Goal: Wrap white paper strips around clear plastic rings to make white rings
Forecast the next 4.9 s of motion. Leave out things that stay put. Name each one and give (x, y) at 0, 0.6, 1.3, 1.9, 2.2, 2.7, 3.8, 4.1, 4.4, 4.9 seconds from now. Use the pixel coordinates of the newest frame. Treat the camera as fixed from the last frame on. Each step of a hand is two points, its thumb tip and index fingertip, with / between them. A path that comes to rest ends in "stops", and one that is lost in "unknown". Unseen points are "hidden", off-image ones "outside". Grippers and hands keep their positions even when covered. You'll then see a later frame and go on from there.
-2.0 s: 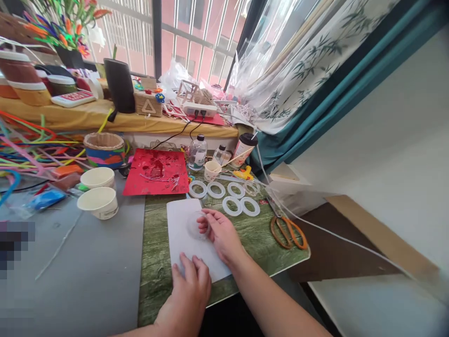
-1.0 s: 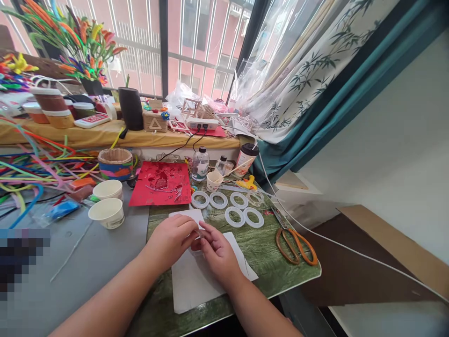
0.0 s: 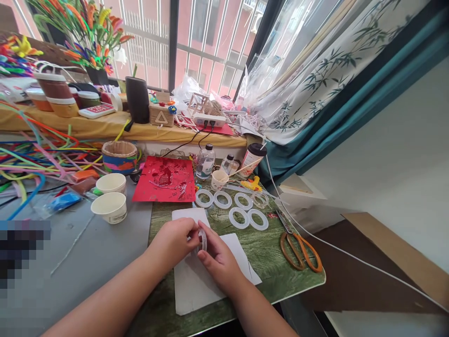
clear plastic ring: (201, 242) (193, 246) (200, 256) (196, 251) (199, 256) (198, 243) (212, 258) (216, 253) (204, 242) (197, 243)
white paper sheet with a cut-out corner: (207, 263) (207, 263) (207, 263) (207, 263) (207, 263) (203, 246) (212, 259) (211, 257) (203, 252) (197, 249)
left hand: (192, 233)/(193, 239) (186, 231)/(192, 231) (183, 268)/(192, 233) (192, 288)/(195, 226) (191, 285)/(194, 225) (189, 276)/(194, 224) (201, 316)/(205, 291) (215, 305)/(216, 286) (215, 299)/(218, 284) (221, 305)/(216, 283)
right hand: (198, 256)/(197, 222) (182, 261)/(190, 227) (194, 262)/(192, 241) (194, 255)/(190, 235) (195, 258)/(191, 239) (194, 254)/(190, 238) (209, 269)/(204, 247) (212, 261)/(209, 239) (200, 253)/(197, 229) (195, 250)/(189, 230)

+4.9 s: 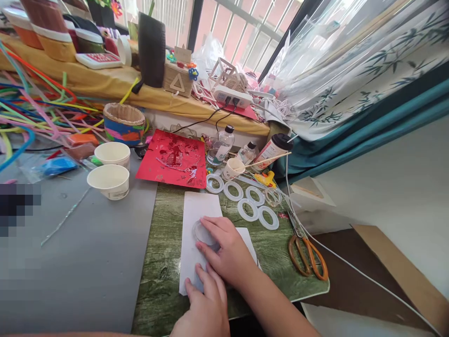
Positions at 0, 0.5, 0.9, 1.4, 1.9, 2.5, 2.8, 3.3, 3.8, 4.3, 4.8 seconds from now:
clear plastic ring: (204, 234) (200, 220) (203, 233) (204, 216) (205, 228) (205, 230) (204, 230) (227, 235) (236, 236) (204, 239) (199, 235)
left hand: (221, 298)/(217, 274) (225, 306)/(225, 276) (227, 308)/(224, 277) (223, 304)/(222, 276) (217, 301)/(222, 275) (213, 297)/(220, 272) (211, 294)/(215, 270) (218, 304)/(223, 276) (214, 304)/(221, 279) (216, 306)/(218, 282) (228, 315)/(225, 284)
right hand: (200, 240)/(197, 219) (188, 231)/(192, 214) (191, 230)/(195, 224) (191, 220)/(198, 220) (195, 233)/(200, 223) (189, 228)/(197, 226) (190, 241)/(195, 218) (232, 232)/(223, 215) (248, 225)/(230, 214) (194, 252)/(191, 224) (187, 249)/(187, 225)

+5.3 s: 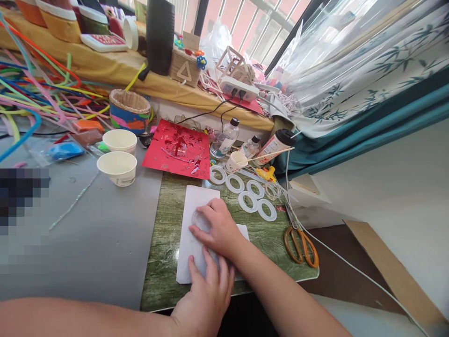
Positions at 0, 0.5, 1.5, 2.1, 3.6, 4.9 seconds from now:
clear plastic ring: (203, 223) (202, 225) (208, 207) (207, 209) (207, 212) (203, 210)
left hand: (227, 292)/(229, 267) (226, 293)/(231, 267) (227, 291)/(232, 267) (211, 275)/(221, 253) stops
right hand: (191, 228)/(194, 214) (191, 228)/(192, 215) (198, 208)/(201, 198) (196, 215)/(200, 205) (198, 222)/(198, 201) (189, 215)/(197, 205)

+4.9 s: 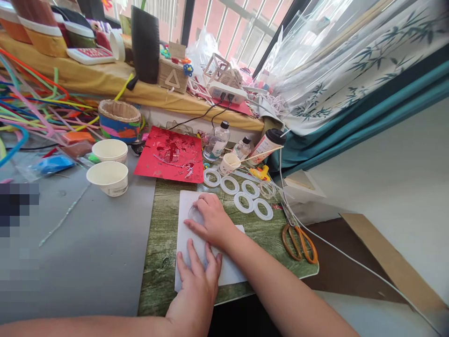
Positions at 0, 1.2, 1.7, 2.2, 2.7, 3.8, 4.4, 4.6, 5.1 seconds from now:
clear plastic ring: (199, 214) (196, 218) (205, 215) (198, 226) (198, 223) (213, 211) (207, 219) (205, 216) (201, 216)
right hand: (184, 221)/(192, 210) (181, 218)/(191, 212) (197, 223)/(196, 204) (195, 228)/(188, 217) (197, 227)/(187, 216) (223, 196)/(209, 201) (198, 222)/(200, 224) (198, 220)/(192, 208) (192, 217)/(188, 210)

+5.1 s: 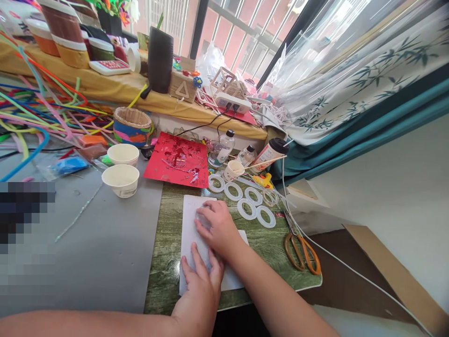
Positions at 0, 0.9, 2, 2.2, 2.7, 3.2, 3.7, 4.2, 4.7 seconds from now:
clear plastic ring: (206, 220) (211, 212) (204, 230) (208, 216) (206, 218) (208, 219) (204, 225) (199, 230) (204, 226)
right hand: (197, 221)/(194, 214) (199, 222)/(196, 213) (194, 238)/(191, 221) (196, 226)/(194, 213) (196, 224)/(194, 212) (198, 223)/(196, 215) (196, 226)/(192, 216) (192, 231)/(187, 222) (197, 229)/(192, 219)

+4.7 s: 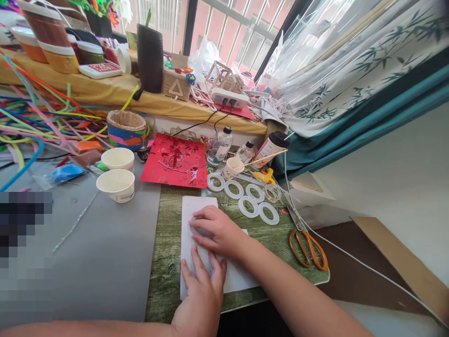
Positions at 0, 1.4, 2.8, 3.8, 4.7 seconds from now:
clear plastic ring: (203, 227) (221, 226) (203, 213) (200, 220) (206, 214)
right hand: (196, 231)/(191, 221) (224, 208)/(212, 206) (191, 221)/(189, 210) (189, 220)/(189, 210) (195, 219)/(195, 209)

